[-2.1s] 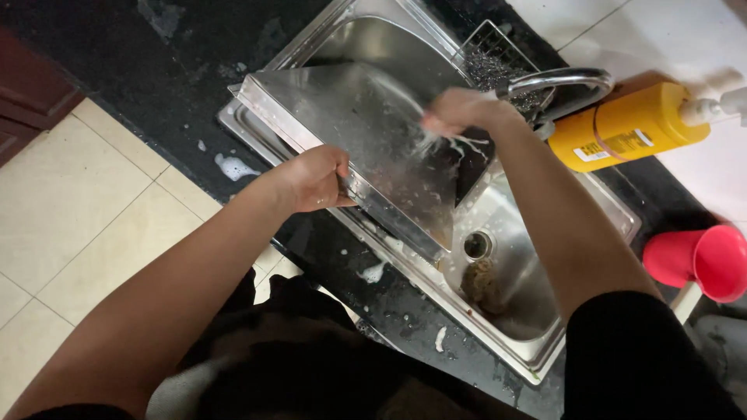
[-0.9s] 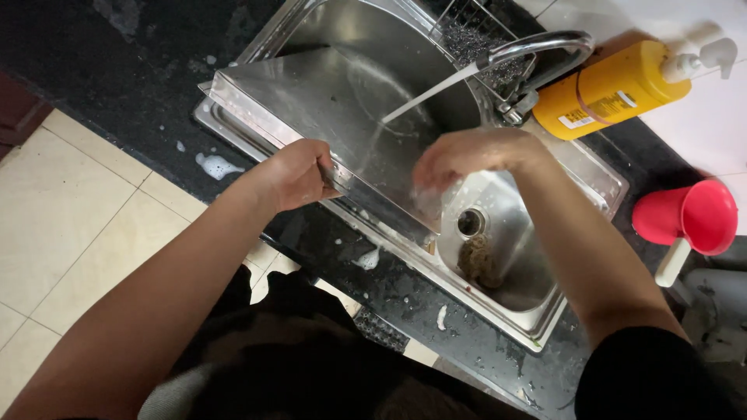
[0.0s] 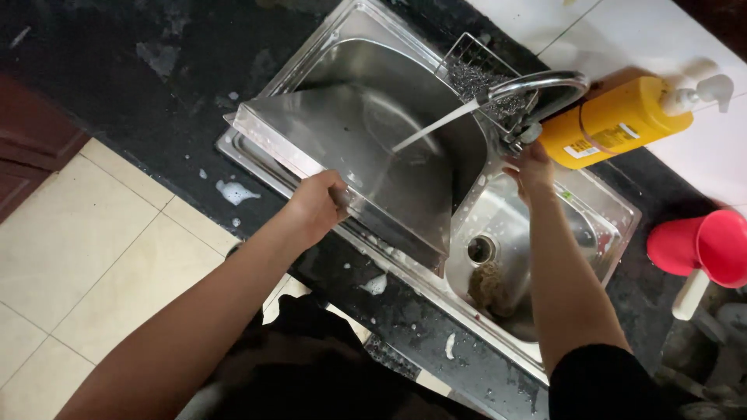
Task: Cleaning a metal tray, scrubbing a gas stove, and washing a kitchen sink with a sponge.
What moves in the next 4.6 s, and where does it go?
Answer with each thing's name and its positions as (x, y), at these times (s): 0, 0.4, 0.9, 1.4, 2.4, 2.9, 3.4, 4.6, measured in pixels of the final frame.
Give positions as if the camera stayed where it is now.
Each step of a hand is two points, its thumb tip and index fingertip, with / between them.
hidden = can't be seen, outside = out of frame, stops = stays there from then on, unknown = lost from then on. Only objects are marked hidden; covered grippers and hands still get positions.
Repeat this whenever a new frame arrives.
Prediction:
rectangular metal tray: (356, 163) (353, 164) (348, 166) (325, 187) (248, 270) outside outside (429, 375)
left hand: (342, 184)/(340, 188) (344, 176)/(341, 183) (345, 181)/(339, 184) (266, 223)/(267, 223) outside outside outside (416, 418)/(426, 411)
right hand: (525, 148)/(528, 136) (523, 152)/(518, 152) (449, 193)/(453, 197) (436, 208)/(434, 215) outside outside outside outside

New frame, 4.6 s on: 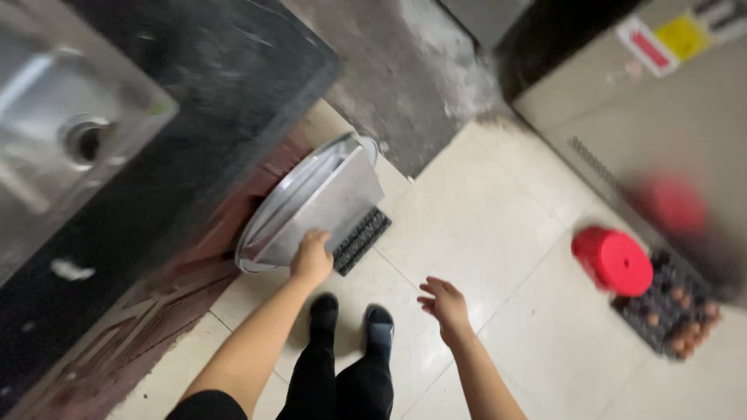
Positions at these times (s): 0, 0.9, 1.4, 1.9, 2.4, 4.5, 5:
left hand: (327, 254)/(329, 236) outside outside outside outside outside outside
right hand: (432, 284)/(429, 282) (113, 236)/(108, 175) outside outside outside outside outside

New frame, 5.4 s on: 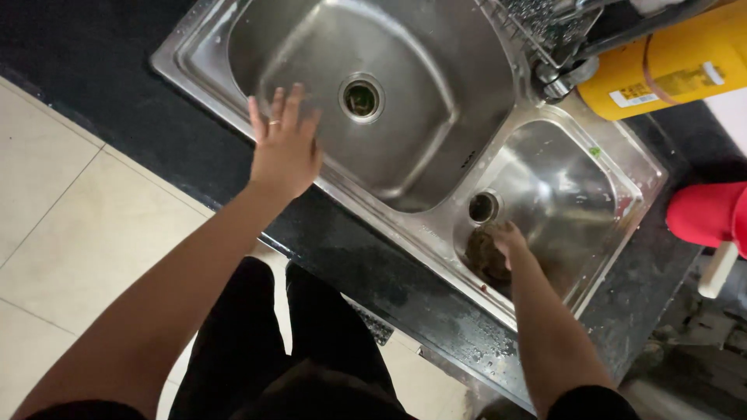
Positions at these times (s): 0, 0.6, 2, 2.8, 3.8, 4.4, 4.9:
brown scrubbing rag: (487, 254) (522, 230) (523, 230) (523, 212) hidden outside hidden
left hand: (314, 148)/(318, 113) (308, 160)/(309, 142) (302, 158)/(302, 141) (304, 157)/(302, 138) outside outside outside
right hand: (491, 223)/(503, 221) (550, 193)/(530, 209) (563, 214)/(536, 218) (539, 189)/(543, 199) unknown

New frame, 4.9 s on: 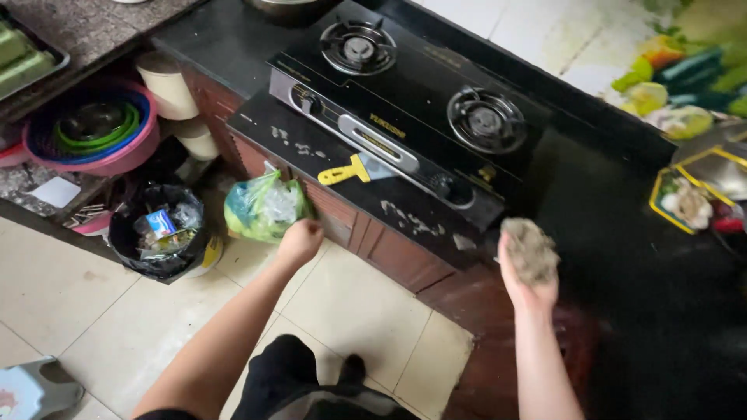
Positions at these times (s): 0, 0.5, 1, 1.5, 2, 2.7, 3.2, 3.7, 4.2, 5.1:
brown scrubbing rag: (529, 251) (441, 125) (385, 87) (363, 69) (351, 66) (358, 81) (390, 87) (298, 32) (390, 21) (289, 38)
yellow-handled scraper: (357, 169) (355, 169) (224, 100) (187, 40) (172, 21) (161, 19) stops
black burner grate: (358, 47) (358, 47) (358, 47) (358, 47) (358, 47) (358, 47) (361, 37) outside outside (215, 3)
left hand: (323, 233)/(321, 233) (339, 179)/(336, 175) (200, 114)/(202, 125) (173, 53)/(173, 66) (158, 27)/(155, 35) (304, 35)/(306, 32) (333, 35)/(335, 36) outside outside/(252, 6) (196, 27)/(196, 33)
right hand: (543, 249)/(547, 235) (459, 117)/(445, 102) (398, 72)/(384, 69) (373, 56)/(364, 50) (361, 59)/(358, 49) (376, 68)/(367, 65) (394, 64)/(408, 80) (283, 28)/(288, 24) (378, 13)/(383, 23) (274, 34)/(279, 35)

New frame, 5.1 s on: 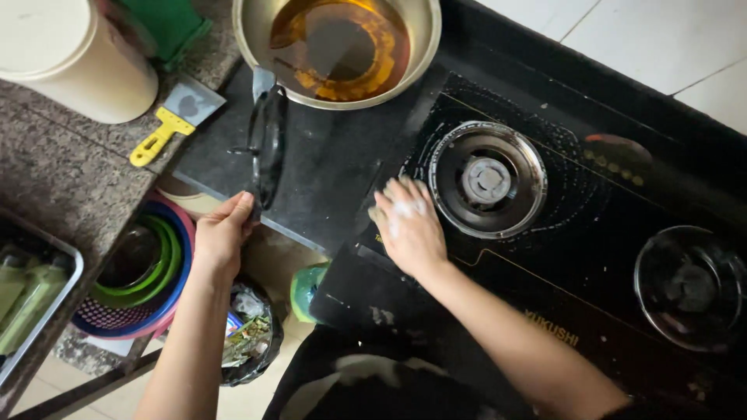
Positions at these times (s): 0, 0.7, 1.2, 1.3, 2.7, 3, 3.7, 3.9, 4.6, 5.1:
brown scrubbing rag: (397, 208) (509, 267) (366, 218) (368, 216) (550, 232) (573, 174) (660, 336) (616, 301) outside outside
black burner grate: (266, 142) (276, 162) stops
black burner grate: (691, 288) (691, 288) (691, 288) (691, 288) (691, 288) (691, 288) (691, 288) (691, 288) (715, 276) (701, 184)
left hand: (250, 198)/(248, 195) (269, 201)/(263, 197) (288, 193)/(273, 174) (306, 189)/(297, 168) (454, 214)/(451, 197) (459, 218)/(455, 202) (476, 221)/(474, 209) (621, 269)/(620, 263) (677, 284)/(664, 272) (659, 249)/(631, 229)
right hand: (375, 210)/(377, 195) (488, 277)/(491, 254) (346, 230)/(346, 215) (349, 228)/(347, 212) (532, 230)/(533, 214) (556, 175)/(558, 166) (640, 330)/(644, 311) (600, 289)/(611, 277) outside outside

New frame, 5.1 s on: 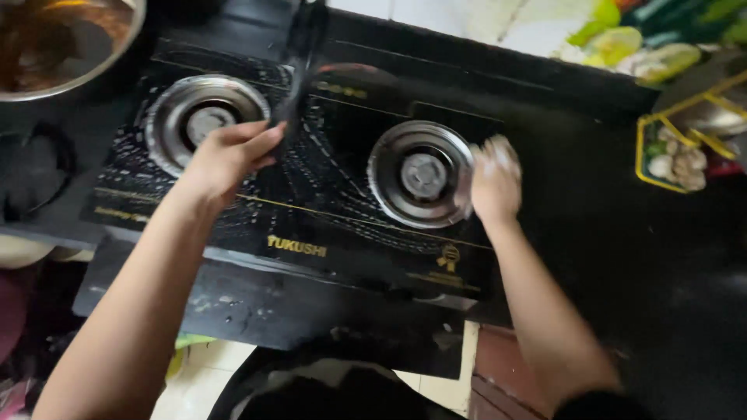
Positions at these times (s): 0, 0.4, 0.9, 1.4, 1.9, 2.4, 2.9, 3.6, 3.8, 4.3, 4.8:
brown scrubbing rag: (496, 160) (354, 209) (271, 147) (284, 189) (356, 90) (499, 173) (339, 165) (380, 176) (457, 217) (384, 160) (483, 145)
black burner grate: (299, 64) (65, 144) (11, 175) (28, 161) (28, 161) (28, 161) (28, 161) hidden hidden hidden hidden
left hand: (281, 132)/(277, 126) (77, 226)/(82, 220) (18, 230)/(16, 229) (30, 195)/outside (247, 173)/(238, 151) (254, 174)/(247, 160) (254, 175)/(247, 160) (253, 179)/(246, 169) stops
right hand: (478, 157)/(477, 148) (334, 214)/(341, 200) (252, 150)/(258, 131) (268, 197)/(268, 174) (342, 95)/(343, 81) (485, 171)/(492, 158) (321, 173)/(321, 159) (363, 185)/(374, 167) (441, 218)/(444, 208) (361, 163)/(376, 164) (483, 163)/(472, 159)

